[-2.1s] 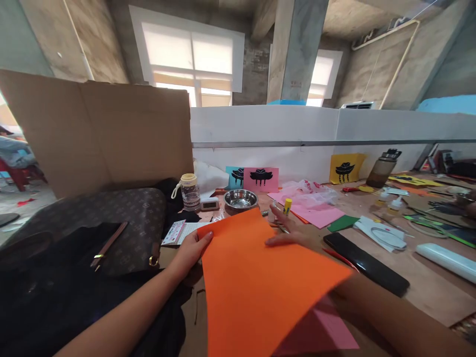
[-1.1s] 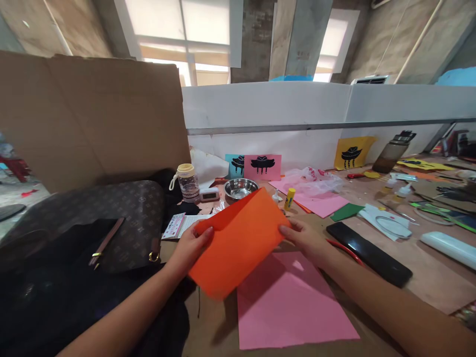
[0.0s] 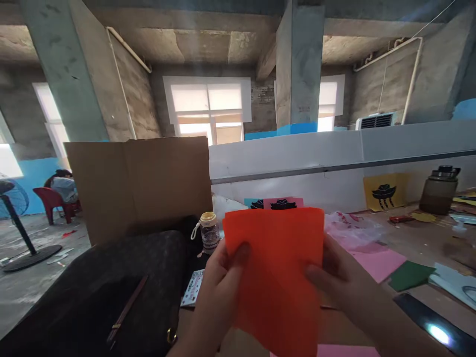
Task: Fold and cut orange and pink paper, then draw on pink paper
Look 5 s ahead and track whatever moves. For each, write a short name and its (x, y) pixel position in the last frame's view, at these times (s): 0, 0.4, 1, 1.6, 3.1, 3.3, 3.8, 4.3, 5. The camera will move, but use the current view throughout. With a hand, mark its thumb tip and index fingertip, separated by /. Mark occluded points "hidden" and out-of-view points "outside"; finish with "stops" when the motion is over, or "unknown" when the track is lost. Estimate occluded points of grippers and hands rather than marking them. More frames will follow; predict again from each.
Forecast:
orange paper sheet: (277, 276) (284, 280) (290, 279) (308, 296) (299, 321) (301, 320) (301, 320) (299, 317) (317, 277)
left hand: (253, 242)/(255, 238) (262, 246)/(263, 235) (262, 248)/(269, 246) (284, 269)/(290, 270) (263, 261)/(266, 249) (265, 262)/(274, 250) (266, 261)/(276, 250) (265, 262)/(276, 253) (287, 281)/(290, 256)
right hand: (300, 260)/(289, 228) (297, 257)/(292, 239) unknown

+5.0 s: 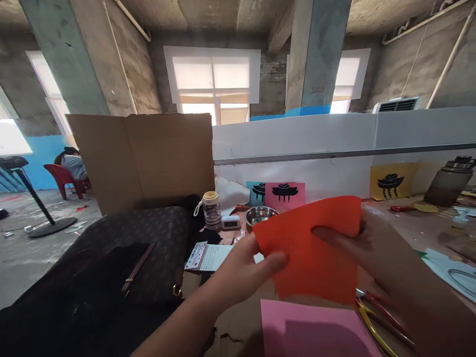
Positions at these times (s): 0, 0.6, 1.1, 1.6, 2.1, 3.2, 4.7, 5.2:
orange paper sheet: (312, 248) (263, 244) (272, 245) (273, 251) (274, 253) (286, 257) (286, 262) (279, 255)
left hand: (284, 248)/(288, 229) (245, 224)/(253, 225) (261, 227)/(265, 232) (261, 227)/(265, 229) (260, 225)/(267, 231) (270, 232)/(275, 246) (257, 220)/(269, 225) (261, 225)/(265, 217)
right hand: (310, 224)/(312, 220) (278, 249)/(270, 240) (280, 241)/(272, 229) unknown

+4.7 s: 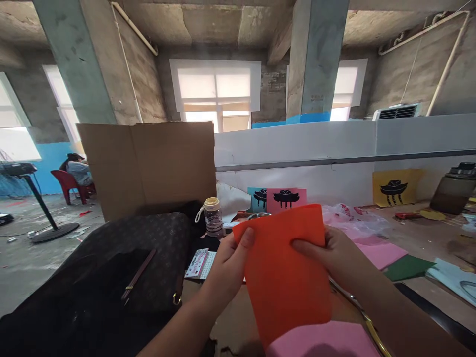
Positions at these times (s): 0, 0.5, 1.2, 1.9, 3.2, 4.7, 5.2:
orange paper sheet: (286, 270) (279, 263) (276, 265) (274, 269) (284, 278) (283, 306) (287, 309)
left hand: (256, 226)/(269, 232) (261, 232)/(265, 223) (270, 242)/(273, 235) (271, 241)/(277, 240) (274, 245)/(277, 260) (279, 247)/(288, 252) (279, 252)/(290, 260)
right hand: (289, 237)/(283, 233) (283, 240)/(278, 229) (282, 250)/(281, 241) (280, 253)/(277, 246) (305, 224)/(319, 188) (295, 250)/(291, 251) (297, 253)/(289, 257)

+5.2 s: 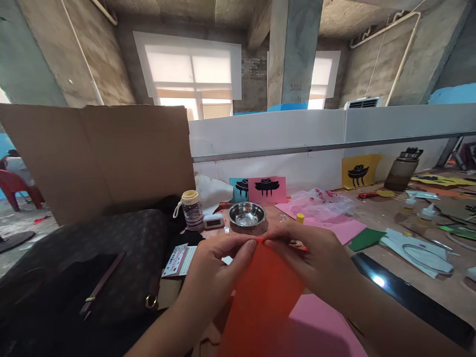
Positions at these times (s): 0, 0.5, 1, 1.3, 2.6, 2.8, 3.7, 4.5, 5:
orange paper sheet: (260, 297) (262, 296) (260, 296) (253, 281) (259, 256) (261, 265) (273, 256) (270, 270) (270, 269)
left hand: (253, 241)/(265, 247) (259, 243)/(271, 240) (258, 243)/(270, 238) (239, 226)/(247, 225) (236, 221)/(237, 216) (241, 221)/(242, 217) (265, 278)/(269, 273) (261, 274)/(264, 268) (262, 275)/(267, 268)
right hand: (271, 240)/(264, 244) (270, 239)/(260, 240) (269, 239)/(259, 235) (273, 235)/(271, 203) (270, 224)/(265, 216) (271, 264)/(268, 240) (273, 286)/(266, 264) (278, 282)/(269, 257) (276, 275)/(272, 262)

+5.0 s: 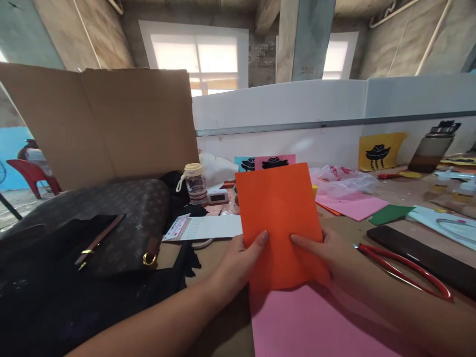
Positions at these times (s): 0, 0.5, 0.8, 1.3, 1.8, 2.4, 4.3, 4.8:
orange paper sheet: (280, 226) (279, 235) (281, 242) (279, 244) (281, 249) (286, 250) (270, 246) (268, 244)
left hand: (271, 228)/(276, 228) (264, 224)/(269, 219) (266, 225)/(277, 227) (253, 205)/(263, 201) (265, 219)/(272, 216) (270, 232)/(280, 227) (251, 224)/(254, 223) (250, 221)/(256, 224)
right hand: (288, 230)/(282, 222) (284, 241)/(280, 225) (286, 243)/(279, 227) (291, 233)/(284, 220) (289, 237)/(282, 226) (294, 237)/(282, 227) unknown

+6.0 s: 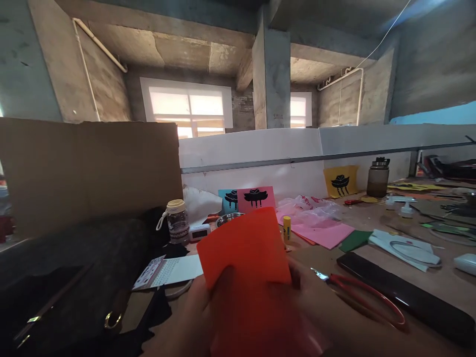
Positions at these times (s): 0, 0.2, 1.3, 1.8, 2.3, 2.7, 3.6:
orange paper sheet: (248, 275) (250, 279) (261, 297) (262, 304) (265, 312) (265, 307) (266, 316)
left hand: (233, 269)/(243, 268) (237, 267)/(246, 271) (245, 351)/(243, 282) unknown
right hand: (267, 286)/(256, 262) (266, 296)/(253, 267) (266, 279)/(258, 275) (267, 280)/(259, 273) (264, 278)/(260, 272) (263, 274)/(261, 269) (269, 265)/(262, 247)

